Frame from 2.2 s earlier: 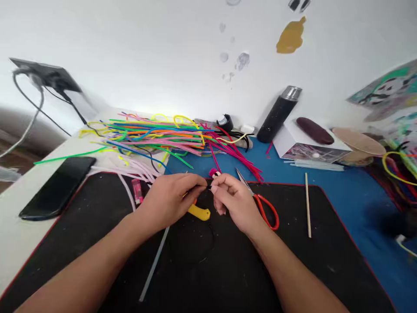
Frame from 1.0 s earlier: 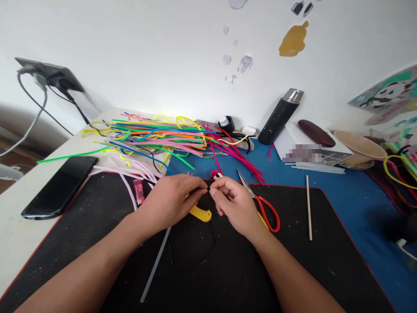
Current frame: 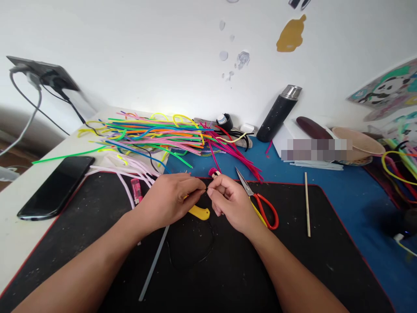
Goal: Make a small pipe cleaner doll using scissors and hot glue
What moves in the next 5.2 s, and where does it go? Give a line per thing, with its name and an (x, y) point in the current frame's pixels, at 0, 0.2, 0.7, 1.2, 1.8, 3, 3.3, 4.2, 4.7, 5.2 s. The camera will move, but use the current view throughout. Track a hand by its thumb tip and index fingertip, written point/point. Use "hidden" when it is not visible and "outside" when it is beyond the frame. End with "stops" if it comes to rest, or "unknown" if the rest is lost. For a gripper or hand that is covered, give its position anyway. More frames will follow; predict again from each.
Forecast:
long black pipe cleaner: (207, 188) (207, 188) (208, 189) (206, 181) (205, 184) (204, 187) (205, 188) (134, 170) (203, 181) (203, 183)
left hand: (201, 190)/(202, 195) (201, 189)/(201, 195) (204, 190)/(196, 202) (202, 185)/(202, 190) (205, 185)/(198, 200) (203, 189)/(202, 194) (202, 189)/(203, 193) (175, 163)/(172, 162) (205, 183)/(199, 193) (204, 185)/(200, 194)
right hand: (207, 190)/(211, 194) (207, 190)/(211, 194) (208, 192)/(214, 193) (207, 184)/(211, 192) (207, 187)/(208, 188) (207, 189)/(208, 192) (207, 188)/(209, 192) (207, 184)/(208, 191) (210, 181)/(210, 187) (205, 185)/(207, 189)

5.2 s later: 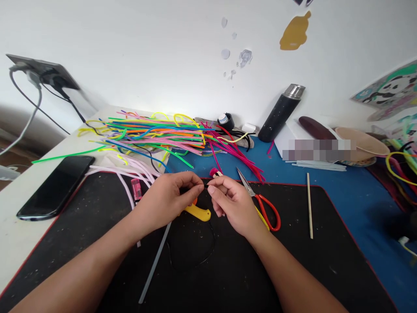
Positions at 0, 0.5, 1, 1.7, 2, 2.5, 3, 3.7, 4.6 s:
scissors with red and yellow handles: (258, 199) (258, 199) (258, 199) (255, 202) (254, 203) (254, 204) (258, 212) (212, 165) (225, 171)
long black pipe cleaner: (205, 184) (205, 187) (203, 188) (198, 177) (198, 177) (197, 177) (197, 175) (191, 181) (196, 182)
left hand: (205, 186)/(201, 195) (205, 189)/(203, 196) (204, 191)/(200, 198) (201, 179)/(195, 186) (199, 179)/(195, 184) (200, 179)/(194, 184) (201, 177)/(194, 182) (195, 176)/(192, 182) (202, 175)/(197, 184)
right hand: (207, 186)/(208, 190) (208, 188)/(210, 194) (208, 190)/(207, 195) (232, 182)/(230, 186) (259, 215)/(256, 206) (264, 224)/(261, 218) (249, 223)/(256, 213) (208, 179)/(215, 172) (233, 167)/(219, 175)

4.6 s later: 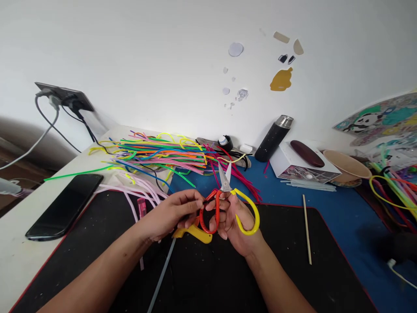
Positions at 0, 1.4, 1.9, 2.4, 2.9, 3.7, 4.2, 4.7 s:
scissors with red and yellow handles: (227, 197) (220, 234) (220, 234) (220, 233) (221, 232) (219, 233) (218, 232) (224, 233)
long black pipe cleaner: (201, 204) (205, 193) (207, 198) (208, 200) (207, 200) (205, 201) (205, 201) (162, 199)
right hand: (234, 192)/(220, 197) (210, 243)/(221, 234) (206, 244)/(221, 234) (206, 244)/(220, 234) (206, 246)/(220, 232) (205, 241)/(207, 228) (211, 239)/(207, 228) (214, 239)/(213, 230)

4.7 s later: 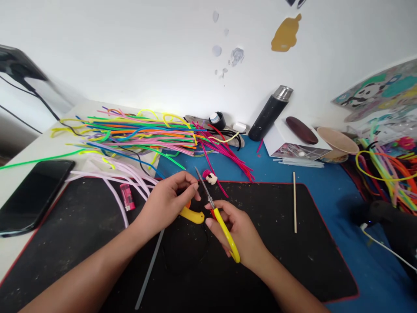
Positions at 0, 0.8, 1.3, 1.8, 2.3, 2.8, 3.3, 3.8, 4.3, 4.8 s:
scissors with red and yellow handles: (216, 213) (237, 203) stops
long black pipe cleaner: (147, 183) (163, 191) (171, 195) stops
tiny black pipe cleaner piece: hidden hidden hidden hidden hidden hidden (209, 106) (203, 184) (207, 182) (212, 184)
left hand: (200, 184)/(196, 190) (199, 189)/(206, 181) (181, 115)/(179, 116) (193, 121)/(193, 121) (194, 125)/(190, 123) (194, 125)/(190, 122) (210, 104)/(208, 104) (208, 185)/(200, 181) (206, 190)/(202, 183) (206, 190)/(208, 183)
right hand: (205, 220)/(204, 211) (243, 200)/(238, 192) (229, 183)/(223, 186) (232, 187)/(225, 188) (228, 192)/(221, 194) (227, 193)/(221, 195) (229, 192)/(222, 194) (233, 182)/(228, 185) (213, 181)/(208, 180) (217, 187)/(212, 183)

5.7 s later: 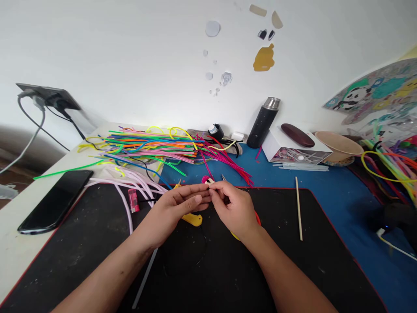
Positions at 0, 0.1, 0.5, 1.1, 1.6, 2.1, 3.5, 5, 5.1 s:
scissors with red and yellow handles: (239, 214) (239, 214) (239, 214) (239, 214) (239, 214) (239, 214) (234, 207) (214, 172) (213, 171)
tiny black pipe cleaner piece: (210, 188) (210, 188) (231, 176) hidden hidden (236, 205) (215, 187) (193, 182) (189, 181)
left hand: (207, 196)/(211, 187) (207, 197)/(211, 188) (204, 194)/(206, 188) (223, 214)/(226, 209) (234, 223)/(223, 218) (231, 208)/(229, 210) (218, 189)/(211, 193) (193, 182)/(192, 185) (189, 180)/(189, 183)
right hand: (212, 190)/(208, 191) (213, 191)/(208, 192) (231, 174)/(229, 177) (233, 208)/(234, 212) (253, 197)/(251, 200) (248, 205)/(246, 209) (240, 219)/(239, 204) (210, 186)/(210, 185) (211, 184)/(208, 186)

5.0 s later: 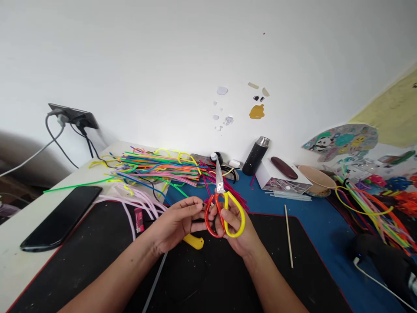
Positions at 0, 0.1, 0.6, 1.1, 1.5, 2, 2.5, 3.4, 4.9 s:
scissors with red and yellow handles: (222, 197) (221, 197) (225, 205) (213, 219) (207, 227) (205, 230) (205, 231) (206, 229) (222, 209)
tiny black pipe cleaner piece: (203, 205) (200, 204) (201, 208) (182, 184) (182, 184) (183, 184) (183, 185) (184, 184) hidden
left hand: (205, 205)/(201, 208) (202, 204)/(199, 205) (204, 209)/(199, 214) (184, 183)/(179, 189) (184, 184)/(179, 189) (184, 185)/(181, 190) (185, 186)/(181, 191) (184, 183)/(182, 193) (145, 211)/(134, 217)
right hand: (219, 210)/(215, 209) (219, 208)/(215, 209) (251, 206)/(208, 200) (212, 221)/(199, 214) (197, 232)/(194, 224) (194, 238)/(189, 227) (193, 236)/(189, 226) (194, 237)/(189, 228) (216, 215)/(212, 206)

